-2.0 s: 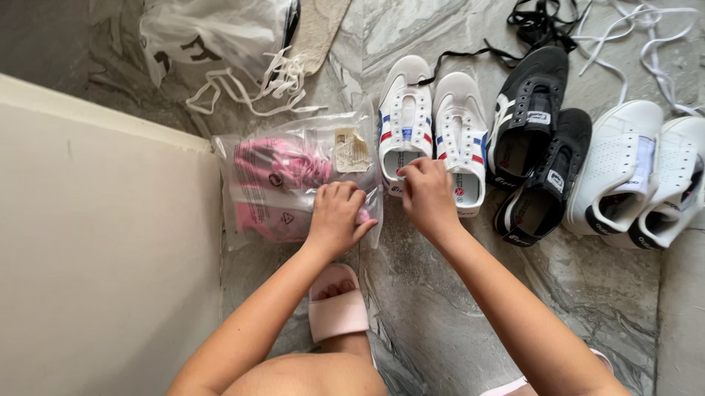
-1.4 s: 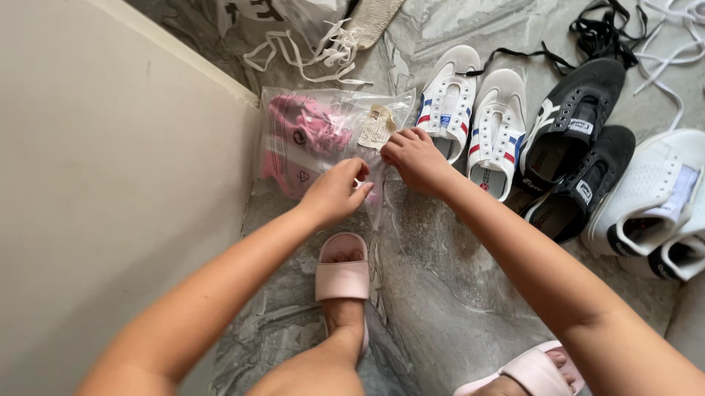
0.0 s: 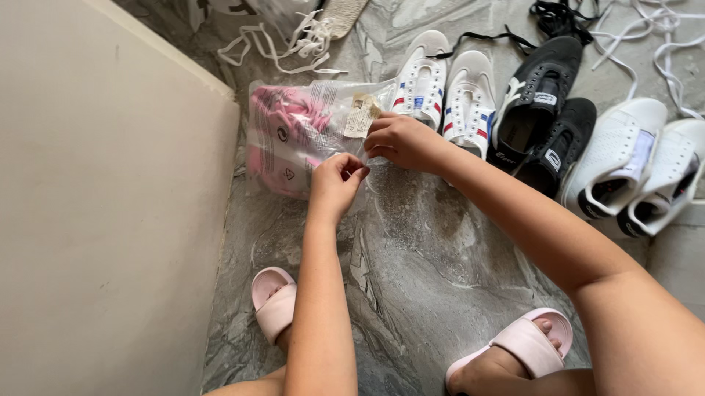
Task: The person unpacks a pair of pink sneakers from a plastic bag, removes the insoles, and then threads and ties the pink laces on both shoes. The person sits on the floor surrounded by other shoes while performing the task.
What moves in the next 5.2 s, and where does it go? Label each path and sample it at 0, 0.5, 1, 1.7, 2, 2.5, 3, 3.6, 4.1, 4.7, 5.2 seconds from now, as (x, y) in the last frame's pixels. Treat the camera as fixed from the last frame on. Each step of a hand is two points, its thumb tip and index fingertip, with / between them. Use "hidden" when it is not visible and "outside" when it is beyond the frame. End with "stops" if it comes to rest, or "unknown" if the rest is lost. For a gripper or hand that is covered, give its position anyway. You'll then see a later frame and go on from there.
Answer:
clear plastic zip bag: (314, 137) (313, 140) (307, 149) (315, 146) (333, 158) (325, 148) (305, 153) (314, 161) (328, 164) (356, 125) (331, 154)
pink and grey sneaker: (300, 114) (300, 114) (300, 114) (300, 114) (300, 114) (300, 114) (300, 114) (304, 141) (344, 158) (373, 139) (355, 162)
pink and grey sneaker: (284, 168) (284, 168) (284, 168) (284, 168) (284, 168) (284, 168) (284, 168) (275, 171) (283, 167) (307, 134) (236, 188)
left hand: (366, 170)/(361, 169) (361, 173)/(357, 175) (351, 176)/(348, 183) (393, 160)/(387, 170) (408, 180)/(400, 187) (392, 166)/(381, 173) (363, 144)/(356, 163) (257, 165)/(262, 170) (249, 124)/(271, 126) (287, 47)/(300, 57) (310, 112)/(265, 96)
right hand: (372, 156)/(370, 150) (391, 135)/(380, 127) (379, 132)/(382, 124) (393, 140)/(411, 130) (424, 103)/(444, 99) (402, 127)/(417, 125) (360, 184)/(351, 163) (310, 189)/(303, 149) (327, 195)/(339, 155) (348, 179)/(360, 162) (340, 171)/(344, 156)

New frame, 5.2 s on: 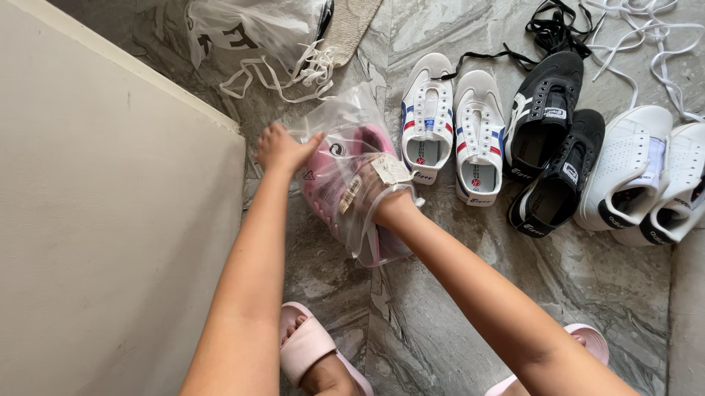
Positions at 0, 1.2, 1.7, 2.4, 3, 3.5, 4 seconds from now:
clear plastic zip bag: (344, 176) (310, 194) (307, 188) (287, 206) (323, 102) (418, 28) hidden
pink and grey sneaker: (372, 181) (447, 174) (412, 104) (347, 133) stops
pink and grey sneaker: (328, 192) (328, 192) (328, 192) (344, 195) (527, 122) (576, 127) (584, 132)
left hand: (323, 136)/(276, 124) (243, 146)/(242, 157) (240, 161)/(230, 164) (219, 195)/(225, 211) outside outside outside
right hand: (358, 192)/(360, 177) (489, 181)/(482, 130) (452, 140)/(456, 135) (389, 191)/(382, 172) (603, 95)/(590, 98) (629, 126)/(609, 129) (638, 143)/(620, 142)

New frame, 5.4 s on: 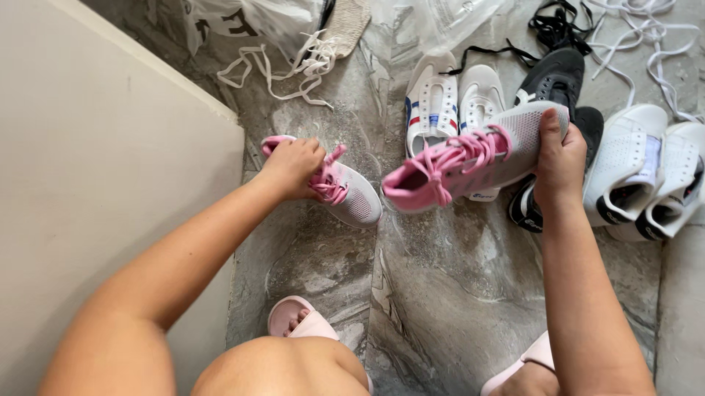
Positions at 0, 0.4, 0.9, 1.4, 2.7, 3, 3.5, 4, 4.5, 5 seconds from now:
pink and grey sneaker: (328, 185) (299, 165) (283, 167) stops
pink and grey sneaker: (476, 157) (377, 175) (352, 167) (351, 168) (355, 170) (356, 170) (352, 170) (354, 170) (356, 170) (361, 163)
left hand: (322, 194)/(324, 148) (311, 161)/(272, 151) (346, 227)/(342, 219) (342, 212)/(335, 213) (363, 211)/(365, 203) (361, 201)/(330, 192) (361, 193)/(346, 189) (346, 196)/(349, 194) (344, 195)/(347, 197) (355, 187)/(348, 180)
right hand: (552, 110)/(533, 123) (394, 119)/(415, 105) (358, 186)/(365, 155) (365, 189)/(366, 157) (373, 190)/(365, 173) (380, 183)/(372, 168) (374, 189)/(363, 162) (374, 177)/(361, 161) (380, 171)/(365, 160) (374, 186)/(368, 163)

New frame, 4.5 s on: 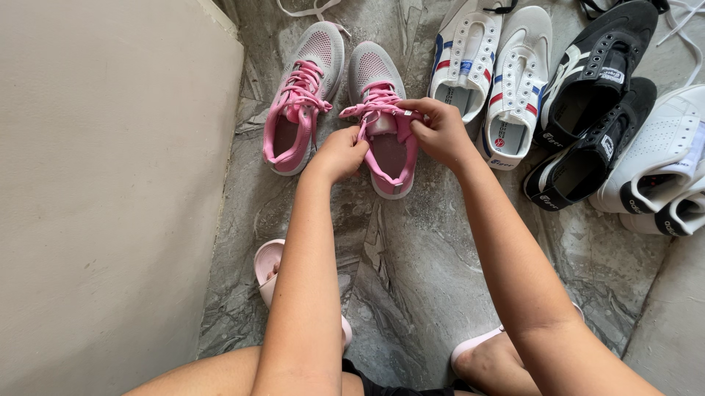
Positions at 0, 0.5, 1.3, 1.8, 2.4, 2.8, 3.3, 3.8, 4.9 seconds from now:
left hand: (366, 143)/(368, 146) (380, 135)/(372, 127) (367, 138)/(360, 99) (367, 125)/(360, 104) (368, 120)/(358, 113) (365, 123)/(359, 114) (372, 125)/(359, 111) (376, 125)/(361, 112) (320, 104)/(308, 103)
right hand: (411, 122)/(398, 106) (403, 138)/(402, 110) (399, 118)/(400, 120) (387, 138)/(401, 100) (394, 135)/(404, 106) (402, 129)/(414, 110) (395, 134)/(407, 125) (390, 146)/(398, 126) (389, 136)/(400, 123)

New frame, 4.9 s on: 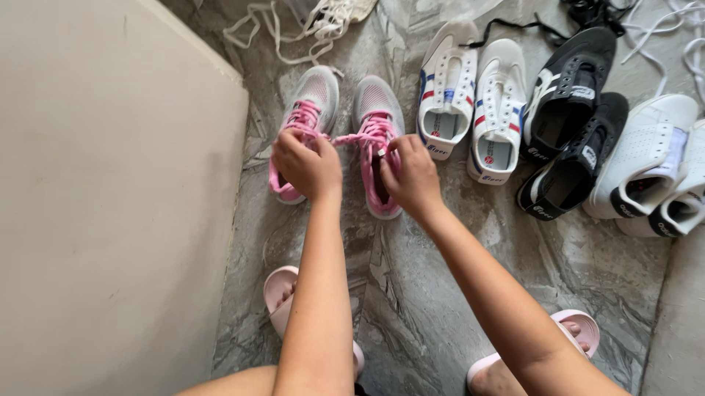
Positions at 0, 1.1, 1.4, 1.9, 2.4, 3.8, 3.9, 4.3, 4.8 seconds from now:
pink and grey sneaker: (306, 123) (313, 127) (307, 136) (307, 136) (307, 136) (320, 129) (319, 128) (321, 134) (321, 134)
left hand: (319, 138)/(309, 138) (311, 145)/(308, 140) (373, 164)/(359, 154) (364, 165)/(357, 157) (372, 158)/(358, 159) (321, 140)/(319, 143) (325, 140)/(311, 144) (374, 157)/(361, 131) (361, 154)/(357, 140)
right hand: (384, 162)/(394, 150) (386, 163)/(382, 147) (389, 156)/(391, 147) (397, 128)/(408, 124) (391, 132)/(402, 133) (388, 142)/(396, 130) (387, 140)/(394, 130) (397, 134)/(400, 128) (401, 133)/(403, 129)

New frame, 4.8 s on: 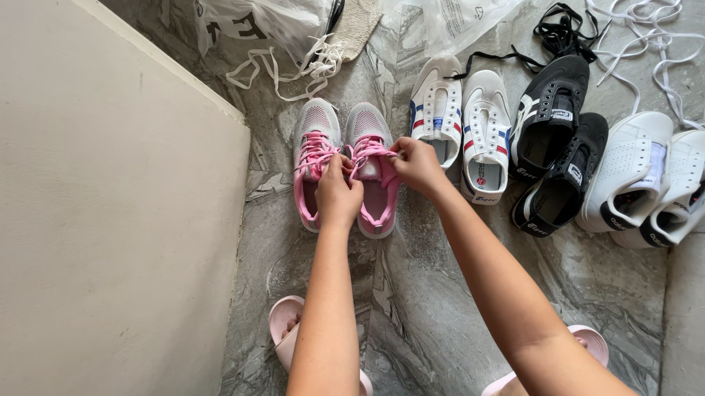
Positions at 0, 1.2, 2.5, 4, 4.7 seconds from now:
pink and grey sneaker: (372, 167) (370, 163) (379, 177) (378, 181) (383, 175)
left hand: (354, 179)/(349, 165) (362, 184)/(375, 152) (374, 200)/(377, 169) (374, 218)/(369, 169) (371, 204)/(371, 163)
right hand: (391, 157)/(392, 153) (373, 169)/(378, 152) (385, 197)/(386, 172) (377, 211)/(382, 178) (383, 213)/(385, 174)

